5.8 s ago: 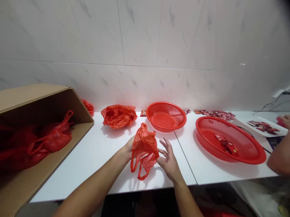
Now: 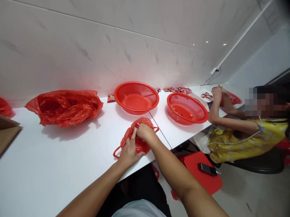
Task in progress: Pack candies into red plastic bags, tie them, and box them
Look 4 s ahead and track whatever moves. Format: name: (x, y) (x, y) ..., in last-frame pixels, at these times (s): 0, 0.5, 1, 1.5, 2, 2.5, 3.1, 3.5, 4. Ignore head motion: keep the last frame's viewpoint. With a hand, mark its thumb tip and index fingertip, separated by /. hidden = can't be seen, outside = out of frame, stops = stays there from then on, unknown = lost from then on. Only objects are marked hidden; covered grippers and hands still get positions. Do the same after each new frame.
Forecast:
red plastic bag: (137, 136) (141, 134) (141, 135) (139, 141) (136, 143) (108, 150) (102, 143) (95, 157) (108, 158)
left hand: (142, 151)/(135, 130) (142, 149)/(136, 130) (144, 150)/(137, 132) (127, 154)/(127, 144) (94, 128)/(88, 115) (101, 118)/(104, 113) (103, 139)/(98, 116) (91, 133)/(102, 138) (111, 140)/(115, 142)

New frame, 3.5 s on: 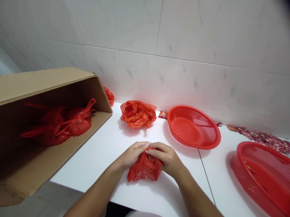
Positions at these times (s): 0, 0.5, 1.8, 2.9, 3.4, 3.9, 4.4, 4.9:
red plastic bag: (145, 167) (156, 177) (155, 173) (78, 127) stops
red plastic bag: hidden hidden hidden hidden (144, 103) (153, 131) (177, 184) (175, 181)
red bag stuffed with spare bags: (138, 114) (138, 114) (138, 114) (140, 112) (147, 112) (147, 120) (148, 131) (138, 112)
left hand: (150, 144)/(154, 152) (162, 160)/(164, 165) (158, 177)/(160, 174) (140, 117)/(141, 112) (137, 92)/(139, 91) (145, 111)/(145, 109) (158, 150)/(153, 143) (148, 127)/(145, 120)
right hand: (152, 156)/(144, 152) (167, 166)/(164, 154) (158, 170)/(158, 175) (158, 164)/(157, 163) (159, 163)/(158, 164) (162, 160)/(172, 147) (185, 168)/(178, 165) (212, 188)/(213, 179)

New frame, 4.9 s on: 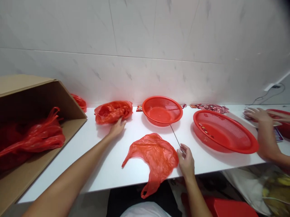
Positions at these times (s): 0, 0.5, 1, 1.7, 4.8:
red plastic bag: (155, 157) (155, 157) (157, 153) (148, 147) (168, 147)
red bag stuffed with spare bags: (113, 112) (107, 110) stops
left hand: (126, 122)/(122, 118) (130, 130)/(130, 128) (148, 163)/(152, 157) (140, 142)/(142, 143) (151, 150)/(154, 148)
right hand: (179, 148)/(181, 144) (170, 150)/(174, 145) (173, 147)/(174, 147) (133, 161)/(128, 154) unknown

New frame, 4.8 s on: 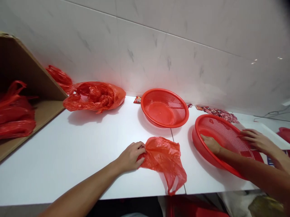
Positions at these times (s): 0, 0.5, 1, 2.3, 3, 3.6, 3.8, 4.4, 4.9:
red plastic bag: (164, 157) (163, 160) (164, 159) (149, 159) (151, 153) (151, 154) (152, 155) (149, 153) (148, 149)
handful of wrapped candies: hidden hidden (212, 138) (167, 172) (175, 166) (161, 168) (158, 169) (153, 150) (155, 141)
left hand: (143, 157)/(147, 156) (141, 159)/(146, 158) (142, 157)/(146, 156) (133, 209)/(136, 178) (138, 200)/(151, 176) (138, 184)/(145, 168) (135, 184)/(145, 174) (134, 177)/(140, 162) (138, 188)/(143, 167)

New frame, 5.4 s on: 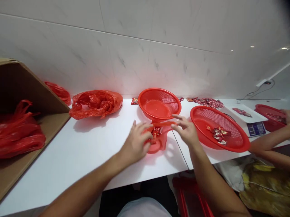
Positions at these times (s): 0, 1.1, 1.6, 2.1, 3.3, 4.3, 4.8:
red plastic bag: (157, 136) (140, 124) (142, 122) (134, 127) (134, 105) outside (45, 104)
left hand: (149, 141)/(152, 142) (137, 107)/(141, 103) (135, 108)/(133, 102) (138, 105)/(140, 97) (116, 93)/(116, 98) outside (114, 149)/(108, 141)
right hand: (171, 125)/(173, 129) (136, 106)/(143, 117) (141, 97)/(136, 105) (147, 111)/(137, 108) (151, 106)/(148, 114) (139, 144)/(128, 134) (170, 158)/(154, 135)

